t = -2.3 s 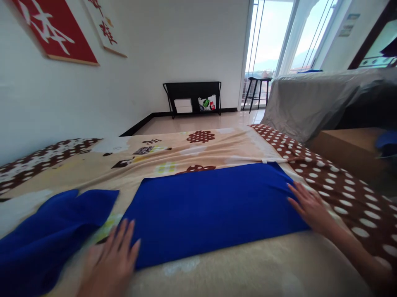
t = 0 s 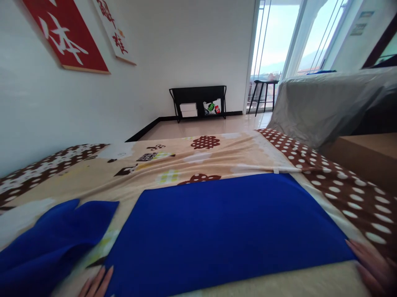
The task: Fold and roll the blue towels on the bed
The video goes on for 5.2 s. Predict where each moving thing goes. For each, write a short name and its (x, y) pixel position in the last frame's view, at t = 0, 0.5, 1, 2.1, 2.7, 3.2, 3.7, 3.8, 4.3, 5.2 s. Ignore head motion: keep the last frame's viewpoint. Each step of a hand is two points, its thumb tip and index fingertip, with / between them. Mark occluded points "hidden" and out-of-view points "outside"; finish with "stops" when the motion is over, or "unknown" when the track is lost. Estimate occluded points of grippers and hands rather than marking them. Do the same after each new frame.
blue towel: hidden (219, 228) (217, 226) (221, 228) (257, 170) (214, 189) (202, 153) (216, 203) (223, 246) (221, 252)

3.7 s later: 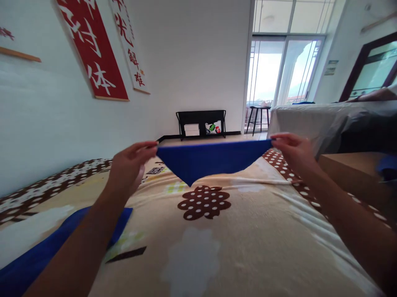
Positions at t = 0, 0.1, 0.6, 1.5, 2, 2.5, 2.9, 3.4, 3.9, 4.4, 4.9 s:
blue towel: (212, 160) (220, 195) (226, 239) (224, 246) (225, 247) (225, 238) (224, 236) (223, 234) (224, 246) stops
left hand: (159, 153)/(155, 146) (165, 215)/(164, 206) outside (209, 251)/(212, 229) (215, 209)/(216, 198) (196, 195)/(193, 195) (194, 193)/(192, 195) (210, 199)/(212, 189) (212, 212)/(211, 199) (224, 269)/(229, 243) outside/(224, 270)
right hand: (271, 146)/(270, 140) (278, 197)/(277, 191) (296, 285)/(293, 283) (241, 257)/(235, 231) (225, 209)/(221, 199) (242, 191)/(243, 189) (242, 189)/(244, 187) (224, 198)/(223, 191) (229, 210)/(227, 199) (240, 268)/(233, 242) outside/(241, 281)

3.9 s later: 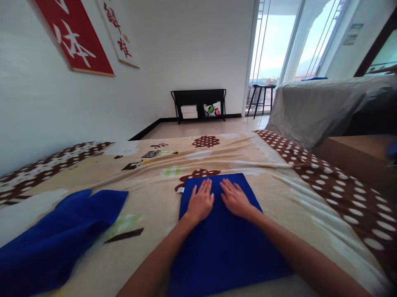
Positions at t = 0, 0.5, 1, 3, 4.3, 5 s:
blue towel: (221, 227) (221, 224) (222, 227) (222, 224) (221, 222) (220, 217)
left hand: (208, 195)/(208, 183) (220, 250)/(225, 226) (212, 282)/(219, 254) unknown
right hand: (226, 194)/(224, 183) (236, 249)/(229, 225) (251, 286)/(237, 262) (289, 266)/(281, 257) (289, 272)/(273, 250) (252, 257)/(238, 242)

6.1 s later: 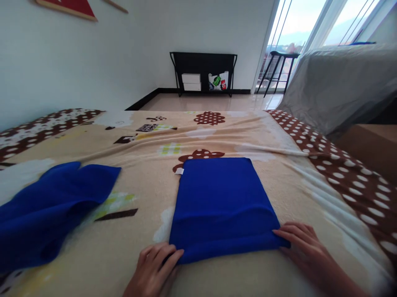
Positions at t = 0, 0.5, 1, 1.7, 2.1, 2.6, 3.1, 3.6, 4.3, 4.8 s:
left hand: (172, 262)/(185, 253) (202, 243)/(211, 229) (209, 239)/(221, 219) (174, 255)/(183, 239) (172, 246)/(178, 238) (171, 247)/(185, 233) (174, 241)/(186, 226) (192, 237)/(201, 217) (197, 218)/(200, 198) (186, 198)/(191, 184)
right hand: (282, 248)/(273, 235) (260, 241)/(244, 222) (245, 237)/(234, 217) (281, 240)/(271, 227) (280, 234)/(274, 229) (280, 234)/(271, 221) (276, 228)/(263, 217) (252, 235)/(248, 210) (244, 211)/(239, 193) (249, 193)/(243, 179)

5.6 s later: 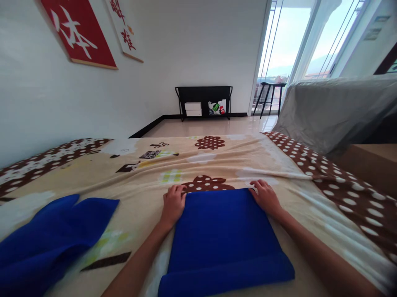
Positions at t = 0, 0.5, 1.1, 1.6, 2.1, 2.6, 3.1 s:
blue towel: (225, 239) (223, 240) (225, 237) (226, 245) (226, 249) (224, 240) (225, 246)
left hand: (187, 192)/(190, 188) (184, 208)/(186, 194) (170, 288)/(185, 268) outside/(219, 270) (201, 273)/(202, 245) (207, 239)/(211, 218) (179, 241)/(189, 220)
right hand: (249, 188)/(248, 185) (260, 206)/(256, 191) (288, 274)/(274, 267) outside/(237, 276) (256, 275)/(253, 245) (243, 252)/(233, 229) (272, 240)/(261, 219)

